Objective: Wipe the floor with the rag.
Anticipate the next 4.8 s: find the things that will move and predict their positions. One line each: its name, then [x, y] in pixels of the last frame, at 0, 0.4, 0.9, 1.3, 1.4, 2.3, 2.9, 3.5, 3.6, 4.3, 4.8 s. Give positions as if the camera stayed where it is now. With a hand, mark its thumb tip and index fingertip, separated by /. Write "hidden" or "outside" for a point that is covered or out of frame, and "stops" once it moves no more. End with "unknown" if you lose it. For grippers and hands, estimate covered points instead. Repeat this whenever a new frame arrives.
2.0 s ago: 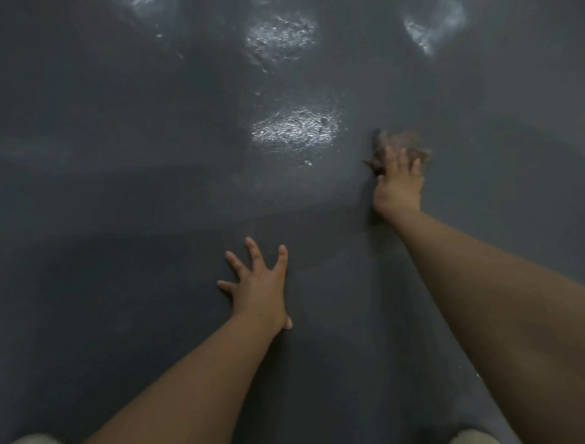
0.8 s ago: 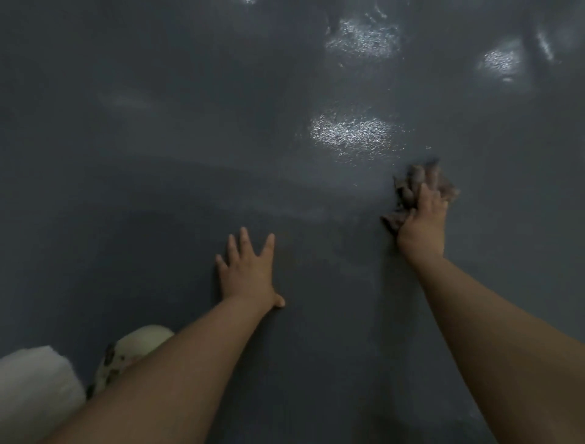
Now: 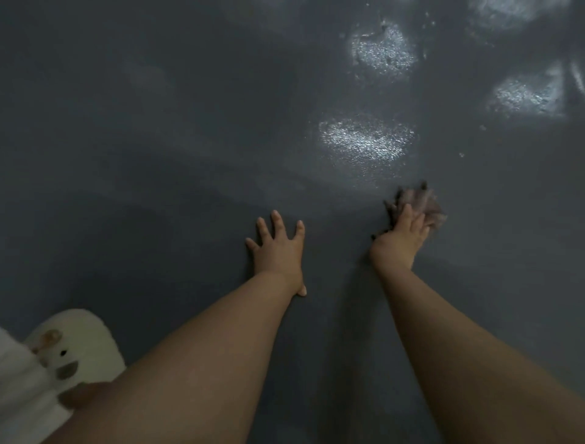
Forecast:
brown cleaning rag: [413, 211] [275, 215] [298, 196] [262, 219] [268, 219] [107, 204] [205, 204] [239, 265] [243, 261] [141, 317] [146, 278]
left hand: [304, 291]/[299, 216] [250, 236]/[237, 212] [291, 218]/[279, 185] [204, 230]/[197, 205] [231, 220]/[238, 198] [152, 178]/[109, 167] [243, 218]/[233, 183] [289, 282]/[281, 243] [296, 288]/[295, 251] [194, 301]/[163, 275] [191, 289]/[182, 252]
right hand: [383, 236]/[408, 204] [289, 213]/[283, 197] [309, 189]/[310, 185] [273, 234]/[272, 227] [299, 224]/[298, 212] [306, 224]/[330, 201] [310, 226]/[328, 203] [292, 265]/[299, 238] [293, 262]/[299, 237] [286, 265]/[297, 238] [252, 300]/[263, 269]

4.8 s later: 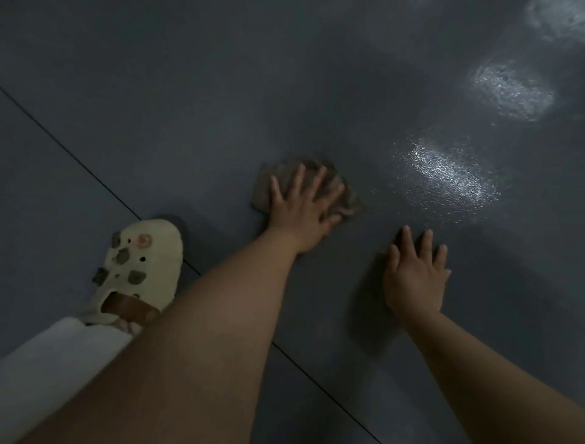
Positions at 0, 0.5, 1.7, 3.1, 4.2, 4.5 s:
brown cleaning rag: [303, 190] [249, 224] [357, 330] [355, 299] [473, 172] [544, 197]
left hand: [339, 214]/[340, 180] [295, 220]/[272, 193] [354, 367]/[358, 301] [328, 291]/[327, 246] [411, 299]/[389, 217] [409, 298]/[388, 216]
right hand: [394, 245]/[408, 224] [391, 249]/[408, 224] [458, 384]/[470, 337] [304, 342]/[290, 306] [432, 168]/[430, 145] [504, 183]/[512, 161]

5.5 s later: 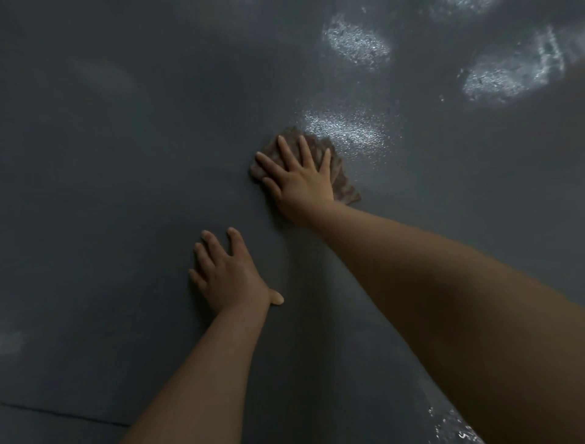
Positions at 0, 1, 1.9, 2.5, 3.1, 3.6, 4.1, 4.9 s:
brown cleaning rag: [302, 169] [486, 245] [453, 260] [253, 299] [448, 273] [377, 344] [435, 360] [476, 413]
left hand: [281, 294]/[228, 222] [281, 295]/[227, 223] [278, 312]/[237, 243] [183, 345]/[171, 294] [303, 400]/[294, 310] [299, 405]/[292, 321] [334, 423]/[348, 350] [407, 418]/[436, 350]
right hand: [263, 175]/[259, 150] [462, 221]/[482, 216] [423, 251]/[439, 231] [212, 332]/[207, 292] [418, 271]/[428, 244] [339, 367]/[338, 327] [412, 381]/[405, 342] [449, 428]/[440, 384]

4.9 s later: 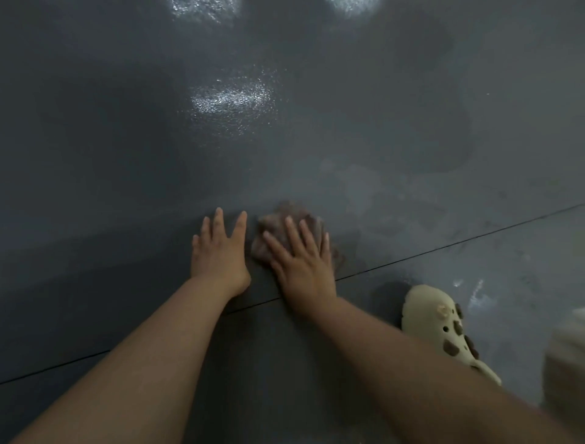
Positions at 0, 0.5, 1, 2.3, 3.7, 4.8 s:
brown cleaning rag: [292, 240] [344, 155] [392, 215] [379, 258] [321, 265] [381, 378]
left hand: [235, 268]/[239, 206] [286, 287]/[277, 214] [286, 286]/[278, 214] [288, 287]/[279, 213] [265, 321]/[256, 261] [380, 428]/[372, 321]
right hand: [270, 259]/[266, 235] [324, 162]/[324, 140] [364, 208]/[381, 190] [343, 259]/[354, 242] [315, 291]/[305, 267] [422, 398]/[417, 350]

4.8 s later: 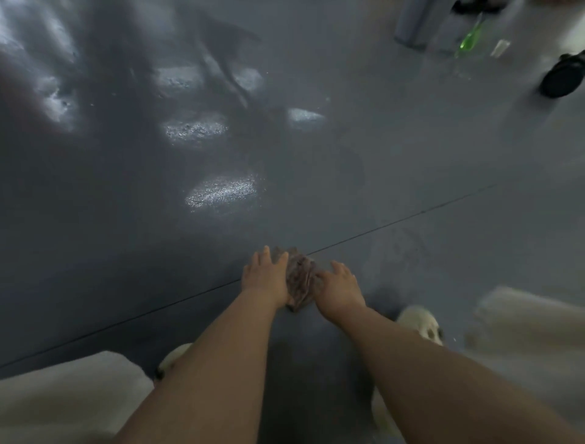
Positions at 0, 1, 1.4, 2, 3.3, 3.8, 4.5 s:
brown cleaning rag: [294, 276] [308, 250] [366, 251] [354, 203] [375, 237] [385, 264] [372, 231]
left hand: [294, 297]/[285, 248] [300, 253]/[297, 229] [327, 272]/[315, 231] [326, 274]/[321, 232] [327, 274]/[321, 233] [327, 274]/[321, 232] [297, 247]/[293, 228]
right hand: [313, 278]/[317, 267] [293, 267]/[290, 252] [346, 252]/[352, 237] [337, 201]/[338, 190] [365, 244]/[363, 234] [363, 260]/[373, 250] [351, 228]/[360, 218]

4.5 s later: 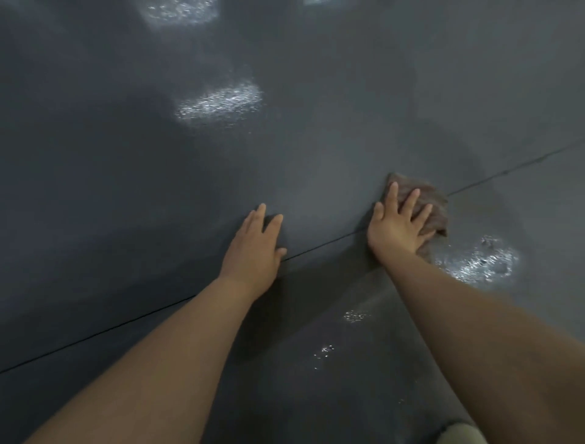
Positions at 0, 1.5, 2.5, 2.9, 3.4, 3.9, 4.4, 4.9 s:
brown cleaning rag: [414, 211] [161, 296] [153, 229] [166, 222] outside [3, 298] outside outside
left hand: [283, 241]/[277, 205] [86, 336]/[69, 286] [82, 303]/[52, 260] [213, 247]/[210, 205] outside [58, 304]/[42, 265] outside outside
right hand: [379, 202]/[396, 183] [157, 277]/[182, 260] [175, 246]/[187, 247] [207, 214]/[226, 200] [93, 255]/[108, 223] [29, 275]/[52, 244] outside outside

